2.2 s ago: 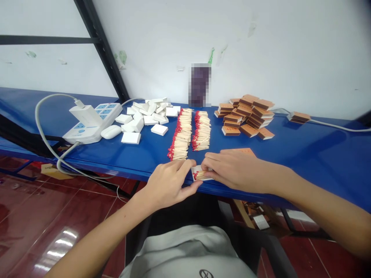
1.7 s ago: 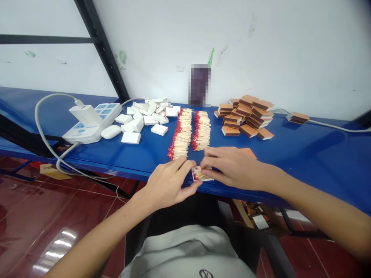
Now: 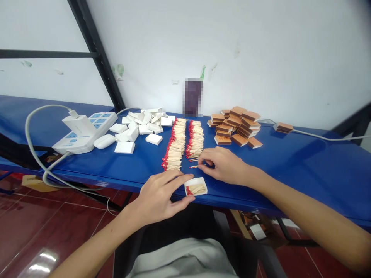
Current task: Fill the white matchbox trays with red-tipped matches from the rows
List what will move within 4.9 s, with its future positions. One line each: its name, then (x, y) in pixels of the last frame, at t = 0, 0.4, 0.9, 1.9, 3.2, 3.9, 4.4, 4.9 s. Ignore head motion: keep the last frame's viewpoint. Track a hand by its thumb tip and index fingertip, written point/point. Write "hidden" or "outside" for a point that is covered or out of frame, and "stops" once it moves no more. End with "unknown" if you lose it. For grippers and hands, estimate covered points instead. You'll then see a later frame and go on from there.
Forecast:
right hand: (200, 165)/(202, 167) (200, 161)/(200, 164) (199, 159)/(199, 162) (200, 157)/(198, 159) (202, 162)/(202, 164) (200, 160)/(198, 161) (200, 161)/(199, 163) (200, 163)/(201, 165)

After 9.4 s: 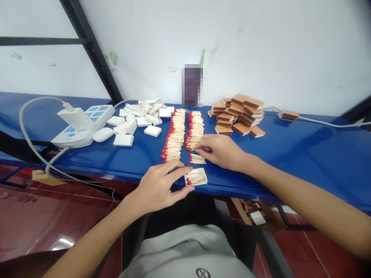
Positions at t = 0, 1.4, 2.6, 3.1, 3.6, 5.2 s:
white matchbox tray: (196, 177) (194, 178) (194, 178) (194, 177) (194, 177) (190, 172)
small bunch of red-tipped matches: (198, 159) (196, 160) (195, 161) (196, 160) (197, 160) (191, 168)
right hand: (198, 150)/(196, 153) (197, 166)/(194, 161) (197, 163)/(194, 163) (196, 161)/(195, 165) (198, 160)/(194, 161) (197, 170)/(193, 172)

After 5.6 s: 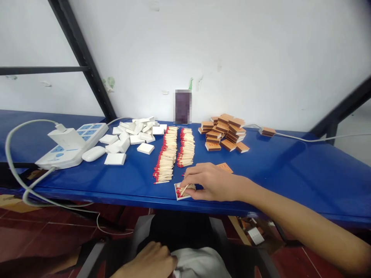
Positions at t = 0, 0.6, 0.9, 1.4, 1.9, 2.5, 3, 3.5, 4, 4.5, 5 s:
left hand: (167, 277)/(170, 275) outside/(167, 265) (178, 265)/(174, 258) (183, 200)/(187, 187) (183, 199)/(185, 190) (185, 200)/(185, 190) (184, 202)/(188, 190) (184, 202)/(186, 190) (177, 200)/(185, 189) stops
right hand: (189, 191)/(183, 194) (192, 175)/(191, 175) (194, 174)/(197, 176) (194, 175)/(195, 175) (195, 181)/(197, 183) (194, 184)/(195, 186) (193, 188)/(190, 190) (190, 182)/(191, 185) (190, 166)/(189, 168) (192, 174)/(194, 176) (191, 165)/(190, 166)

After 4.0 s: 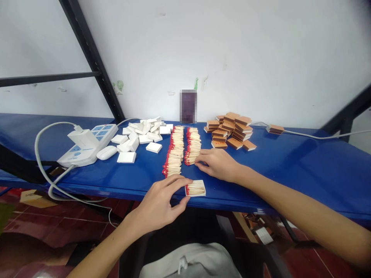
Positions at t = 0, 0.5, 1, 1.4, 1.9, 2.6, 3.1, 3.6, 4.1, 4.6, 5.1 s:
right hand: (197, 164)/(196, 165) (200, 171)/(201, 173) (198, 162)/(197, 164) (196, 164)/(195, 166) (195, 165)/(196, 169) (195, 171)/(198, 173) (196, 173)/(199, 175) (197, 175)/(200, 178) (197, 177)/(198, 178) (198, 177)/(199, 178) (195, 178)/(197, 179)

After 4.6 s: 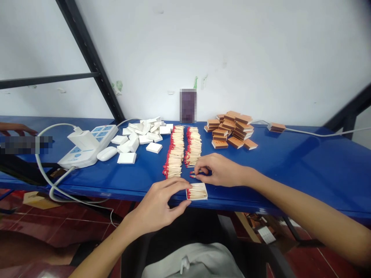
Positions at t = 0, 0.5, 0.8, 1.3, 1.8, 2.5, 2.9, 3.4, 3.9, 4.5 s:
right hand: (199, 178)/(200, 178) (196, 178)/(198, 179) (198, 178)/(200, 179) (197, 181)/(193, 182) (198, 172)/(197, 172) (201, 174)/(202, 176) (201, 175)/(202, 177) (197, 167)/(199, 170) (203, 169)/(204, 173) (202, 167)/(202, 168)

